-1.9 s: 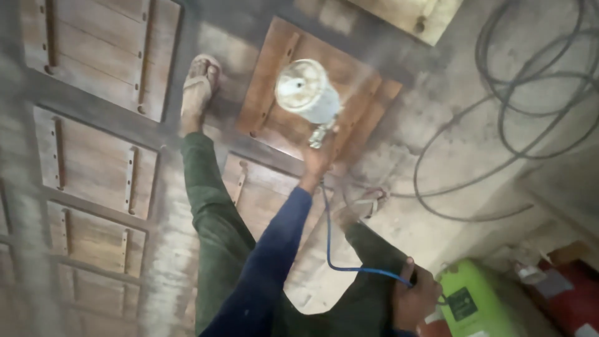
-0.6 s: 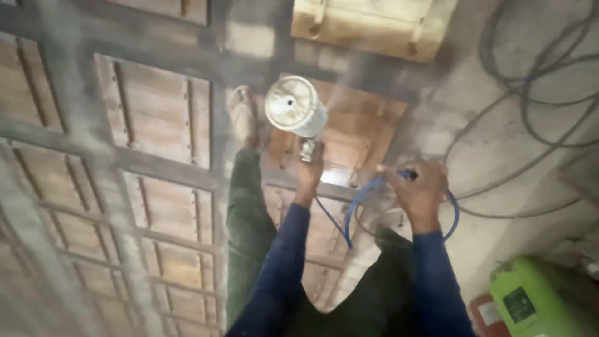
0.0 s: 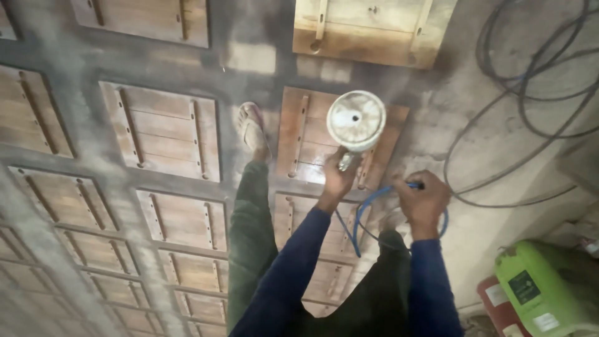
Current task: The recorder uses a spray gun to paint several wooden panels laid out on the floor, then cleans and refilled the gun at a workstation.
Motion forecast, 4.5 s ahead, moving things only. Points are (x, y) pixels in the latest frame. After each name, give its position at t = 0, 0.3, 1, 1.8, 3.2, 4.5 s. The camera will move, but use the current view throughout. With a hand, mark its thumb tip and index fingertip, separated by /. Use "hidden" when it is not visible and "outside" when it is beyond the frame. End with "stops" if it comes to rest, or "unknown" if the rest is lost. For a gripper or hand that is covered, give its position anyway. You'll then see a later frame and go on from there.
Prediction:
spray gun with white cup: (354, 131) (284, 113) (356, 109) (357, 91) (352, 68) (287, 26)
long blue air hose: (367, 202) (359, 207) (419, 207) (419, 208) (439, 184) (443, 145)
left hand: (357, 154)/(352, 148) (306, 137)/(293, 126) (374, 141)/(368, 136) (377, 123)/(369, 116) (370, 100)/(361, 87) (323, 58)/(318, 52)
right hand: (394, 181)/(406, 183) (392, 182)/(402, 191) (461, 181)/(476, 194) (460, 179)/(475, 196) (486, 156)/(499, 172) (479, 120)/(500, 131)

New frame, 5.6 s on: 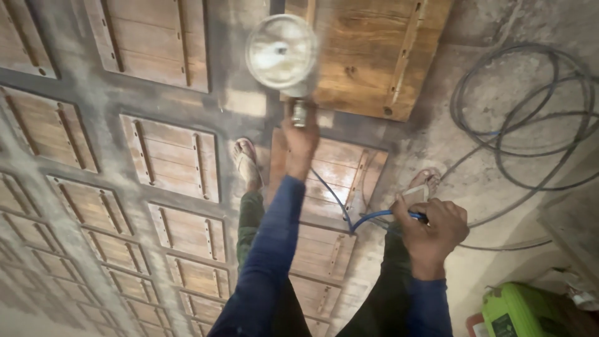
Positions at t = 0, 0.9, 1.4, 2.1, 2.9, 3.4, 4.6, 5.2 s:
spray gun with white cup: (286, 67) (208, 103) (233, 140) outside hidden hidden outside (591, 156)
long blue air hose: (370, 216) (346, 227) (327, 277) (394, 318) outside hidden hidden outside
left hand: (311, 107)/(308, 102) (250, 121)/(246, 116) (253, 173)/(247, 164) outside unknown
right hand: (397, 197)/(410, 215) (376, 209)/(389, 223) (365, 256)/(378, 267) outside outside unknown

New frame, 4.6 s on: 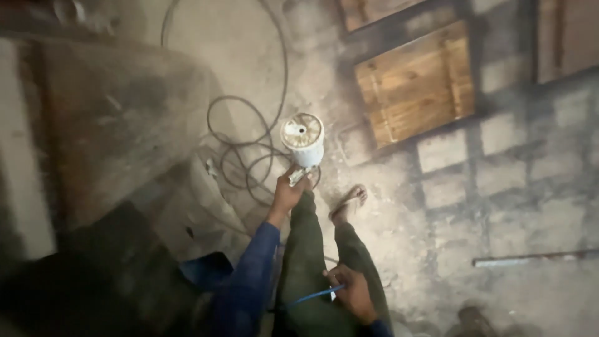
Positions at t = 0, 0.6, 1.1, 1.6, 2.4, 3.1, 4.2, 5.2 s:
spray gun with white cup: (303, 147) (290, 116) (316, 134) (321, 113) (330, 108) (407, 97) (425, 180) (420, 212)
long blue air hose: (309, 298) (314, 260) (315, 272) (317, 263) (319, 257) (383, 236) (455, 290) (536, 286)
left hand: (306, 177)/(306, 170) (303, 140)/(300, 135) (321, 160)/(315, 150) (326, 139)/(320, 129) (332, 129)/(328, 124) (409, 125)/(406, 116) (435, 199)/(429, 192) (443, 215)/(439, 214)
right hand: (326, 274)/(332, 280) (338, 265)/(338, 276) (337, 268)/(336, 282) (337, 270)/(332, 280) (339, 267)/(333, 276) (409, 247)/(398, 255) (461, 274)/(457, 280) (573, 296)/(566, 298)

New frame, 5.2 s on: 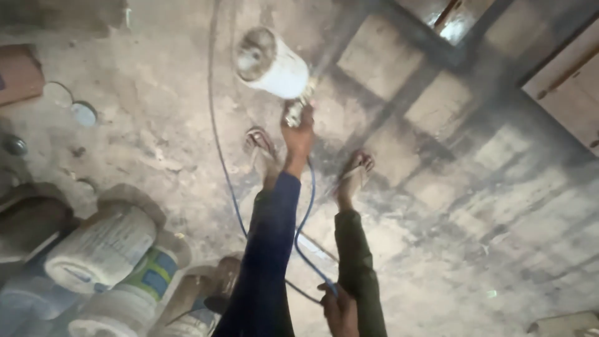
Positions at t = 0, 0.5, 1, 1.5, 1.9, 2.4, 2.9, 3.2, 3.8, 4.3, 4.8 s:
spray gun with white cup: (279, 75) (344, 94) (269, 77) (382, 165) (409, 237) (448, 274) (545, 149) outside (572, 127) outside (598, 78)
long blue air hose: (307, 260) (329, 278) (318, 272) (380, 320) outside outside (550, 292) outside (598, 279) outside outside
left hand: (300, 106)/(297, 103) (366, 132)/(363, 125) (307, 109)/(295, 100) (376, 196)/(369, 180) (417, 268)/(407, 256) (442, 294)/(435, 287) (519, 184)/(520, 164) outside (559, 165)/(558, 143) outside (578, 129)/(572, 104)
right hand: (329, 292)/(321, 291) (338, 297)/(328, 297) (337, 298)/(329, 295) (412, 311)/(403, 304) outside/(474, 336) outside/(475, 335) (572, 300)/(568, 298) (596, 285)/(585, 278) outside outside outside

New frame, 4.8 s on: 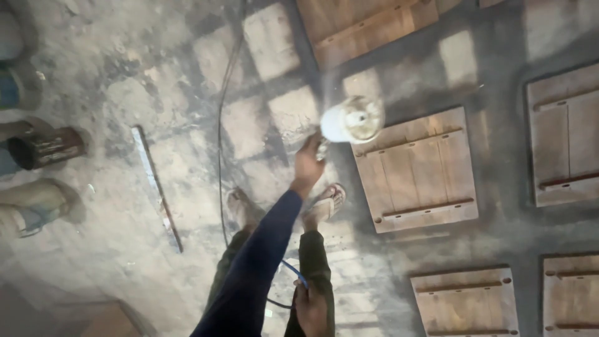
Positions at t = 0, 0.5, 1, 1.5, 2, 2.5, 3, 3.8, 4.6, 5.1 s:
spray gun with white cup: (346, 124) (292, 65) outside (274, 13) outside outside outside outside outside (339, 37)
long blue air hose: (294, 271) (282, 230) (283, 176) (252, 182) (248, 191) (263, 181) (257, 188) (241, 205) (245, 178) (221, 191)
left hand: (324, 156)/(321, 128) (278, 106)/(269, 79) (357, 14)/outside (259, 58)/(255, 30) (290, 32)/(287, 26) outside outside (242, 10)/outside outside (301, 63)/(308, 35)
right hand: (299, 282)/(298, 283) (304, 250)/(304, 242) (280, 184)/(278, 190) (277, 199)/(279, 196) (286, 200)/(287, 201) (289, 201)/(284, 206) (287, 206)/(282, 206) (275, 210)/(269, 221) (266, 198)/(261, 204) (263, 192)/(253, 199)

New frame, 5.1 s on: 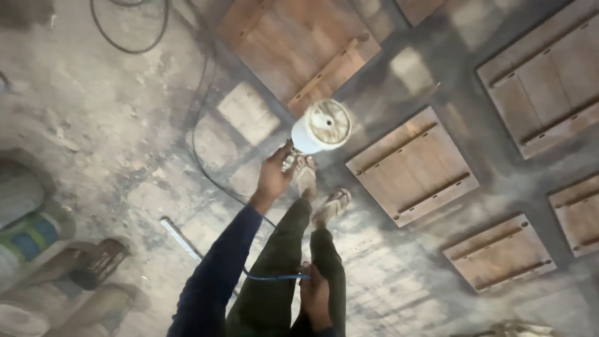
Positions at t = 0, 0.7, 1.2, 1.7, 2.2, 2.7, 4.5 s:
spray gun with white cup: (316, 131) (413, 159) (399, 148) (310, 185) (208, 113) (235, 46) outside
long blue air hose: (274, 278) (319, 290) (343, 294) (327, 313) (295, 277) (257, 259) hidden
left hand: (295, 161)/(292, 140) (371, 182)/(384, 154) (370, 178)/(374, 155) (311, 215)/(303, 200) (236, 145)/(219, 135) (247, 88)/(239, 74) outside
right hand: (306, 266)/(299, 272) (333, 296)/(327, 294) (360, 307)/(352, 309) (360, 312)/(354, 309) (326, 295)/(322, 293) (265, 284)/(263, 286) unknown

